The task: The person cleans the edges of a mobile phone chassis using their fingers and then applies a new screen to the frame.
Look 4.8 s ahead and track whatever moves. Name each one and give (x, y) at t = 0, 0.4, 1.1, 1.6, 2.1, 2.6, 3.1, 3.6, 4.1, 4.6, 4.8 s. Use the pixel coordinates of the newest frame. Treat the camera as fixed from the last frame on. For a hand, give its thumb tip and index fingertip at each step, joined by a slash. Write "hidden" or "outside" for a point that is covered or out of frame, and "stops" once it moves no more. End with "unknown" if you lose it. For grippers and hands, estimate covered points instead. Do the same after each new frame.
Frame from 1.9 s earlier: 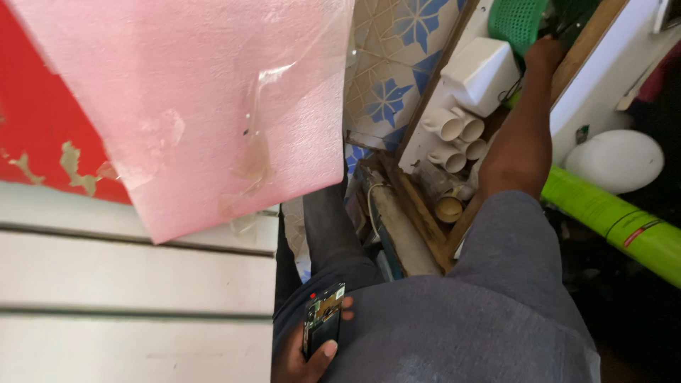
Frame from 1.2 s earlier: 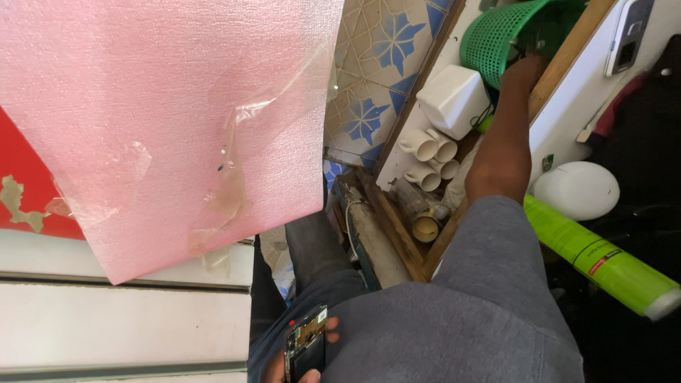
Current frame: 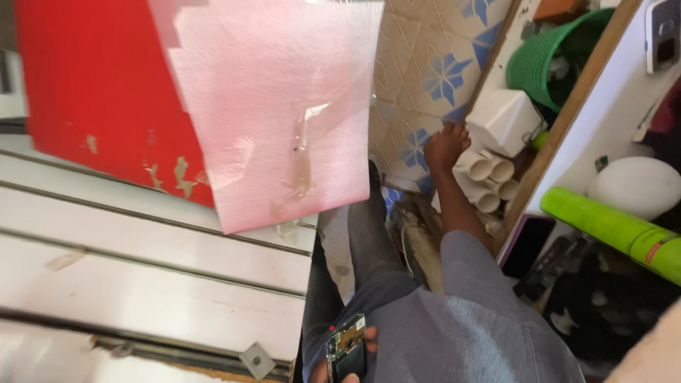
black smartphone with exposed battery: (347, 352) (344, 378) outside outside outside outside outside outside outside outside outside
left hand: (352, 369)/(366, 330) outside/(354, 344) outside outside outside outside outside outside outside outside outside
right hand: (437, 133)/(446, 122) (418, 156)/(421, 149) (391, 207)/(388, 209) (368, 268)/(370, 264) (438, 303)/(430, 297) (376, 319)/(373, 303) (282, 312)/(281, 302) outside outside outside outside

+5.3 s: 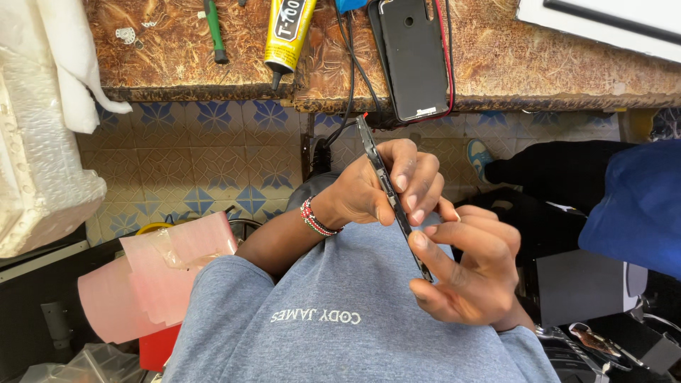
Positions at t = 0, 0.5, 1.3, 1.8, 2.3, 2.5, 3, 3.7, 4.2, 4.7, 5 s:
black smartphone with exposed battery: (394, 199) (405, 197) (398, 191) (410, 200) (390, 199) (385, 194) (393, 195) (400, 193) (382, 177) (389, 178) (366, 171)
left hand: (386, 224)/(397, 188) (402, 216)/(405, 183) (398, 198)/(398, 166) (411, 218)/(417, 182) (381, 218)/(399, 184) (376, 216)/(397, 176) (400, 223)/(404, 180) (410, 219)/(407, 173) (387, 197)/(379, 153) (407, 208)/(398, 162) (371, 197)/(366, 153)
right hand: (419, 290)/(418, 242) (422, 277)/(417, 199) (431, 291)/(419, 199) (431, 307)/(425, 191) (474, 343)/(434, 252) (439, 327)/(401, 248) (452, 328)/(401, 215) (423, 309)/(420, 196) (437, 324)/(408, 219) (423, 304)/(420, 194) (420, 303)/(405, 215)

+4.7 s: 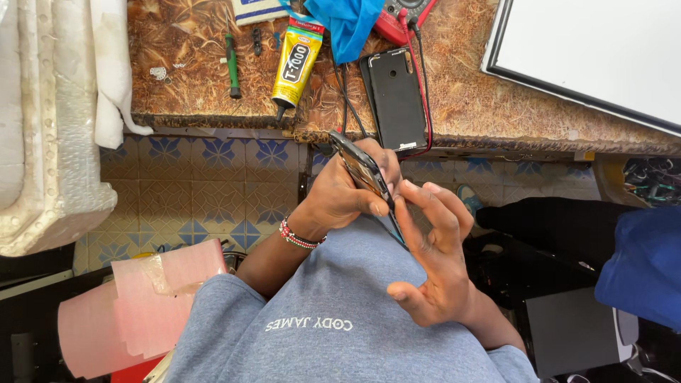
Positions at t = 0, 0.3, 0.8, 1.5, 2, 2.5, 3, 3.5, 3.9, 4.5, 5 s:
black smartphone with exposed battery: (371, 188) (351, 179) (332, 198) (337, 204) (313, 199) (303, 195) (335, 192) (351, 192) (374, 191) (435, 190) (461, 201)
left hand: (385, 213)/(379, 177) (355, 199)/(352, 165) (316, 160)/(326, 182) (322, 238)/(327, 200) (290, 231)/(296, 195) (288, 230)/(289, 191) (354, 236)/(345, 199) (378, 230)/(367, 198) (397, 219)/(385, 185) (404, 183)/(440, 192) (432, 234)/(466, 205)
right hand: (397, 296)/(397, 203) (396, 298)/(385, 224) (423, 297)/(416, 282) (359, 276)/(393, 270) (356, 278)/(362, 262) (365, 282)/(360, 238) (360, 258)/(381, 196) (377, 243)/(384, 207) (389, 240)/(397, 200) (441, 210)/(430, 194) (465, 225)/(454, 205)

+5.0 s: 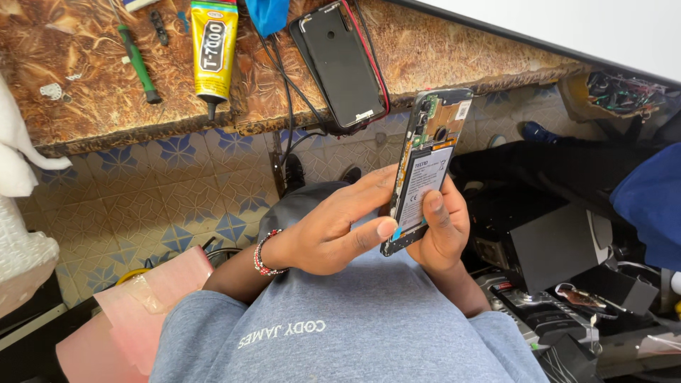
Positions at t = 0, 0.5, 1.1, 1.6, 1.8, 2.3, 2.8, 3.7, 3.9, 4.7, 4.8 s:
black smartphone with exposed battery: (426, 172) (434, 172) (438, 174) (443, 171) (437, 174) (438, 179) (425, 189) (391, 184) (399, 192) (408, 187) (409, 187)
left hand: (397, 223)/(430, 181) (400, 260)/(433, 187) (384, 222)/(424, 205) (393, 222)/(425, 202) (390, 196)/(415, 164) (392, 191)/(408, 175) (402, 199)/(394, 203) (396, 196)/(432, 173) (406, 202)/(432, 176) (405, 201)/(428, 192) (407, 199)/(434, 183)
right hand: (435, 192)/(421, 172) (441, 201)/(414, 182) (442, 211)/(429, 181) (445, 208)/(432, 178) (437, 211)/(427, 177) (434, 218)/(428, 188) (425, 225)/(417, 197) (422, 220)/(413, 221) (426, 209)/(440, 201) (401, 190)/(408, 192) (404, 190)/(410, 190)

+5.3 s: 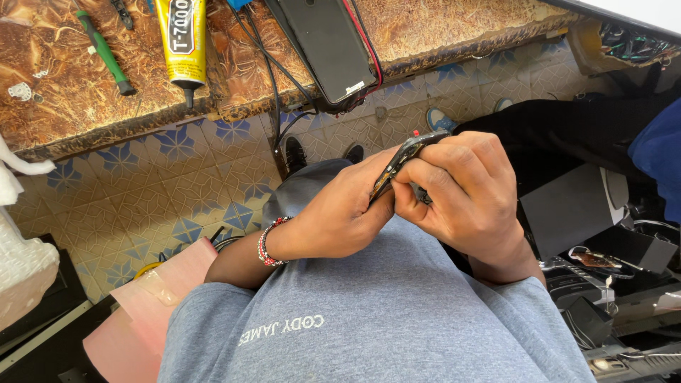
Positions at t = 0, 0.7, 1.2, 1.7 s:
black smartphone with exposed battery: (404, 170) (400, 175) (390, 194) (392, 195)
left hand: (397, 183)/(429, 172) (395, 192)/(415, 193) (399, 205)/(434, 193) (396, 212)/(432, 192)
right hand: (402, 170)/(406, 170) (399, 174)/(403, 174) (465, 160)/(464, 136) (452, 157)/(451, 143)

